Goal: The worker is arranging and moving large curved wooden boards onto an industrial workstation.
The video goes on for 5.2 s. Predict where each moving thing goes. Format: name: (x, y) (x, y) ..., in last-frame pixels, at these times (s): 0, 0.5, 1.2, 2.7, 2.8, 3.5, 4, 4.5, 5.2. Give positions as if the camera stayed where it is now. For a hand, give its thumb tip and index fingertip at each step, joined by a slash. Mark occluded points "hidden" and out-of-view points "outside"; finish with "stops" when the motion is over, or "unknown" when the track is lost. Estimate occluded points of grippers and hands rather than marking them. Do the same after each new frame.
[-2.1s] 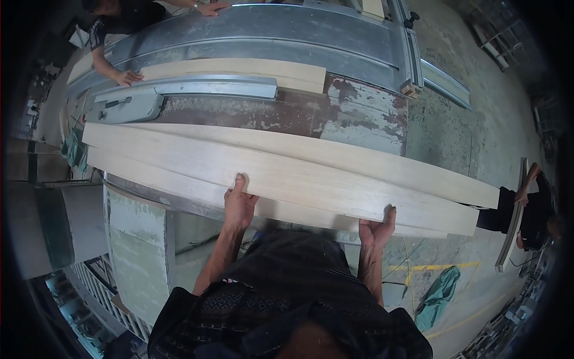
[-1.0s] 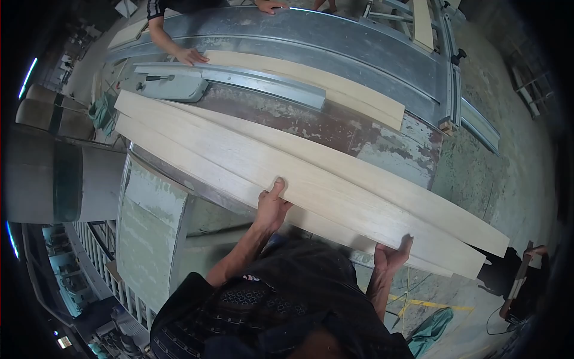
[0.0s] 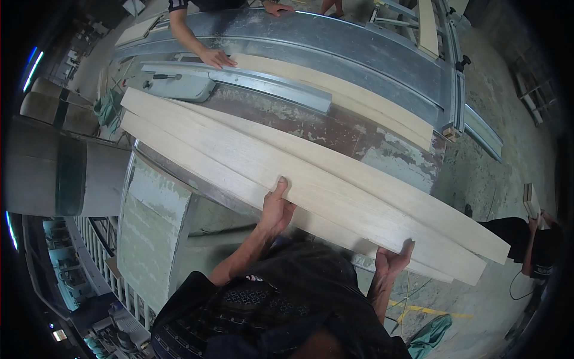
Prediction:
long pale wooden board: (318, 190) (318, 192) (302, 176) (342, 152) stops
long pale wooden board: (300, 219) (300, 219) (300, 219) (300, 219) (300, 219) (340, 224) (355, 236) (354, 244) (286, 227)
left hand: (282, 177)/(293, 174) (276, 179)/(289, 175) (257, 162)/(271, 154) (189, 163)/(195, 159) (208, 187)/(211, 186) (233, 192)/(234, 194) (229, 193)/(225, 192) (198, 170)/(204, 170) (197, 188)/(212, 180)
right hand: (415, 240)/(407, 228) (441, 262)/(437, 250) (489, 275)/(484, 285) (481, 93)/(459, 82) (466, 135)/(439, 124) (428, 268)/(422, 261) (425, 271)/(423, 264) (433, 285)/(430, 277) (432, 300)/(429, 291)

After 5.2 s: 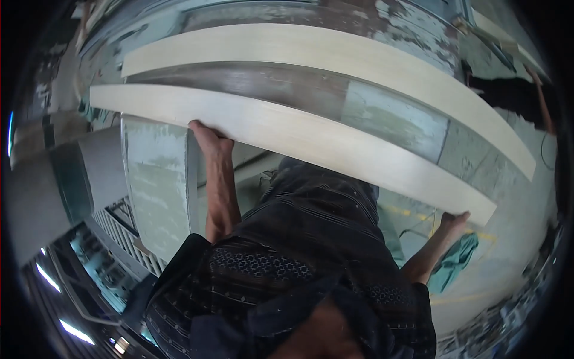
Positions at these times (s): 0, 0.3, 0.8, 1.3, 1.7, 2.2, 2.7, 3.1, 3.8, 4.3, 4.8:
long pale wooden board: (300, 135) (268, 134) (229, 164) (158, 196) (432, 180) (451, 275) (431, 288) (311, 165) (278, 51) (250, 51) (249, 50)
left hand: (189, 119)/(205, 106) (182, 138)/(194, 120) (176, 213)/(179, 172) (138, 342)/(100, 277) (389, 261)/(356, 242) (413, 290)/(389, 274) (393, 333)/(364, 325) (299, 175)/(247, 139) (258, 24)/(242, 34) (188, 58)/(188, 67) (188, 57)/(192, 67)
right hand: (468, 212)/(464, 201) (451, 204)/(448, 200) (430, 192)/(437, 184) (340, 231)/(341, 183) (509, 218)/(515, 166) unknown

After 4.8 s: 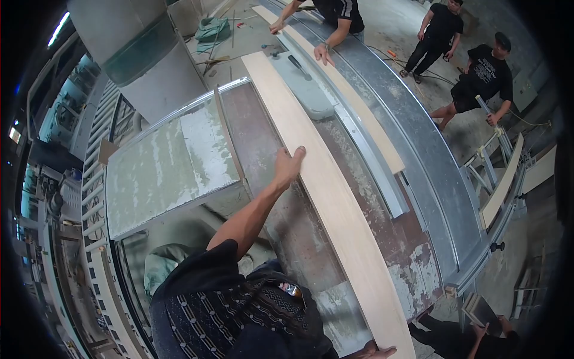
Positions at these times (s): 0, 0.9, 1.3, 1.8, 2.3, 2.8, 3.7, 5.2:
long pale wooden board: (330, 193) (339, 224) (338, 225) (343, 235) (350, 249) (352, 258) (349, 258) (380, 310)
left hand: (302, 149)/(292, 152) (297, 147)/(290, 152) (297, 146)/(290, 152) (296, 145)/(288, 152) (296, 144)/(290, 150) (294, 144)/(291, 149) (284, 158)/(283, 144) (330, 149)/(320, 153)

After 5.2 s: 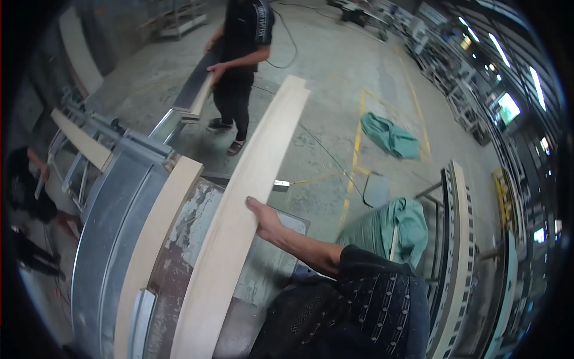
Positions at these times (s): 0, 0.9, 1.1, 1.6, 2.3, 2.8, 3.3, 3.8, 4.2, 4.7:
long pale wooden board: (229, 238) (221, 251) (218, 287) (211, 306) (204, 323) (206, 329) (209, 332) (223, 351) outside outside
left hand: outside outside outside outside outside outside outside/(202, 347) outside outside outside
right hand: (249, 200)/(245, 200) (249, 200)/(243, 203) (254, 197)/(245, 197) (255, 194)/(246, 196) (255, 190)/(247, 193) (255, 187)/(248, 191) (262, 184)/(255, 188) (276, 165)/(263, 169) (262, 171)/(252, 177) (270, 161)/(259, 169)

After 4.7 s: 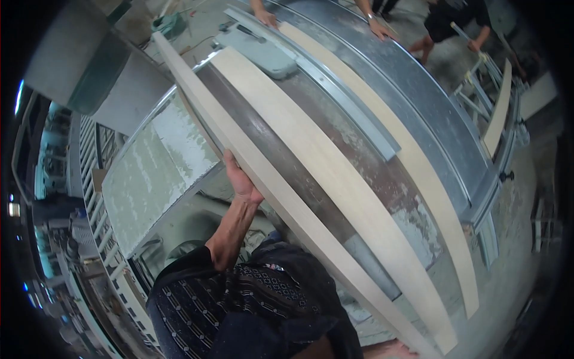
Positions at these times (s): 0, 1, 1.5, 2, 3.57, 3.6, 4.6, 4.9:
long pale wooden board: (283, 199) (292, 223) (287, 217) (296, 231) (382, 140) (386, 138) (408, 126) (425, 122)
left hand: (223, 149)/(254, 151) (211, 163)/(244, 161) (212, 167)/(238, 163) (217, 146)/(243, 153) unknown
right hand: (430, 329)/(429, 317) (424, 353)/(419, 347) (430, 351)/(423, 345) (413, 355)/(412, 346) (452, 322)/(459, 309) (453, 322)/(460, 308) (468, 315)/(474, 303) (476, 324)/(483, 311)

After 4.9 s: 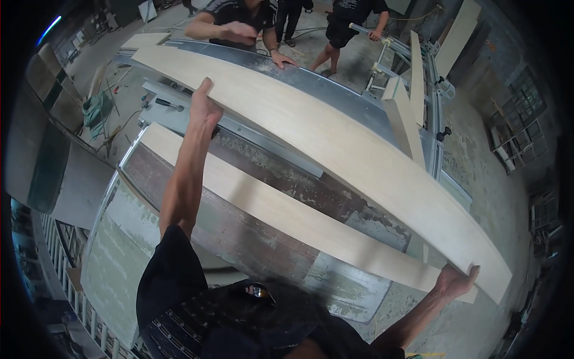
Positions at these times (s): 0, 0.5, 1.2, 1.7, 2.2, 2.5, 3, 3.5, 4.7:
long pale wooden board: (327, 135) (410, 110) (419, 98) (231, 62) stops
long pale wooden board: (405, 126) (405, 126) (405, 126) (405, 126) (411, 196) (425, 203) (419, 200) (400, 235) (350, 243)
left hand: (207, 77)/(215, 74) (200, 46)/(206, 50) (216, 34)/(227, 36) (328, 81)/(323, 84) (388, 113)/(378, 111) (428, 116)/(417, 99) (232, 82)/(239, 79) (205, 146)/(207, 143) (240, 219)/(257, 182)
right hand: (477, 266)/(478, 251) (519, 216)/(515, 198) (487, 147)/(478, 137) (496, 87)/(482, 78) (439, 236)/(431, 235) (436, 240)/(428, 235) (449, 228)/(444, 219) (432, 262)/(432, 253) (358, 271)/(383, 241)

